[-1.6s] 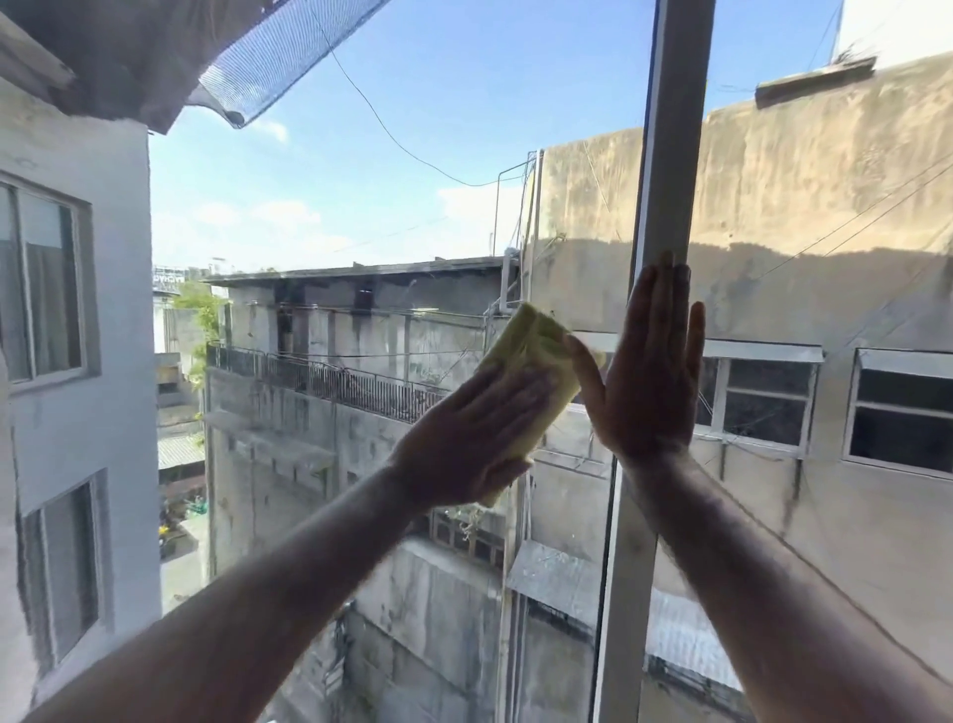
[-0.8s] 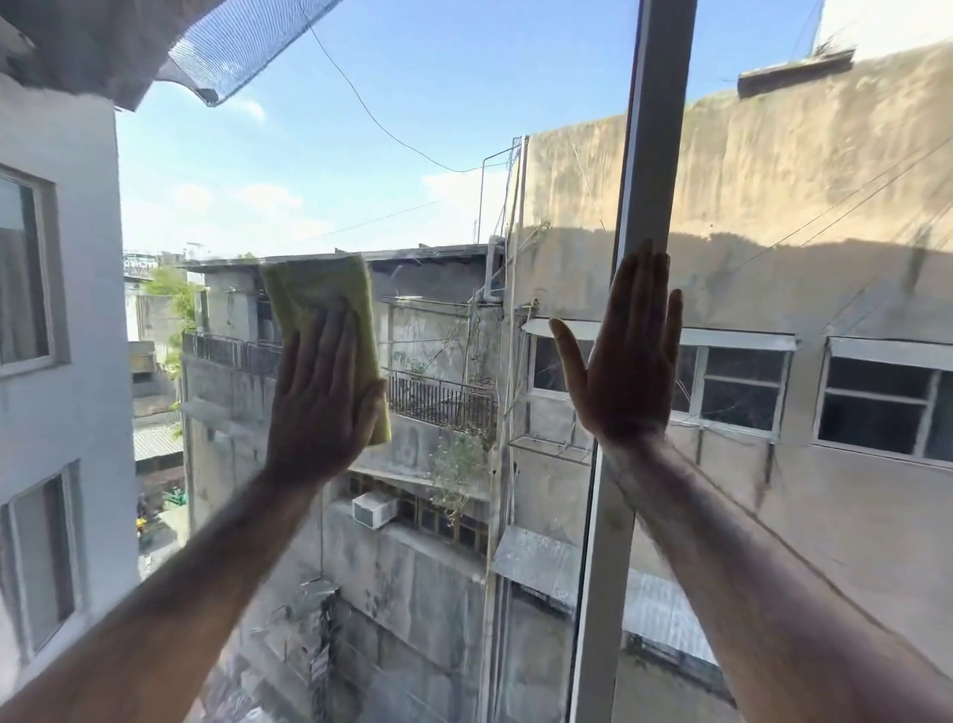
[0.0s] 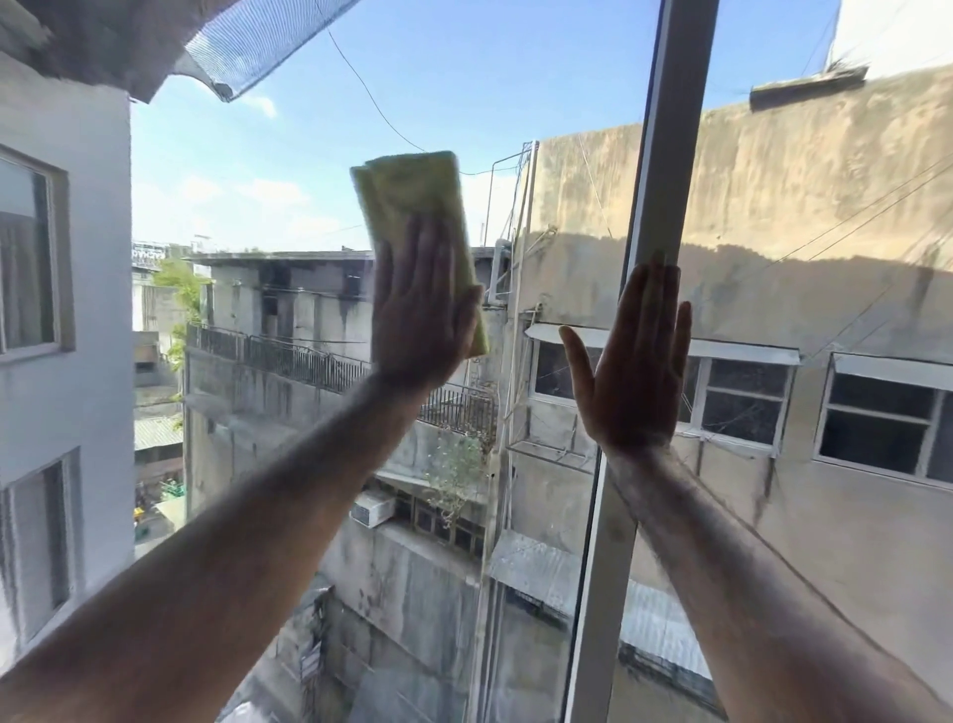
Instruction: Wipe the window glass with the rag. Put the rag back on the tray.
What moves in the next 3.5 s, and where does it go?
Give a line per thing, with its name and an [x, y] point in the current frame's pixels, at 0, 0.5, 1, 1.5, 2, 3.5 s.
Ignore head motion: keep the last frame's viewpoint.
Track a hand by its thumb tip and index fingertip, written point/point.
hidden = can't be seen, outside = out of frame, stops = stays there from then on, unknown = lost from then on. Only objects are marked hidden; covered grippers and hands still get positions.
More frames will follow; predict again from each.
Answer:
folded green rag: [421, 253] [291, 300] [312, 328] [488, 345] [488, 347] outside
left hand: [470, 279]/[435, 218] [350, 307]/[290, 264] [360, 355]/[322, 299] [523, 378]/[509, 316] [463, 284]/[492, 238] outside
right hand: [568, 321]/[654, 267] [569, 324]/[655, 270] [570, 323]/[654, 269] [572, 324]/[654, 271] [570, 324]/[652, 269] outside

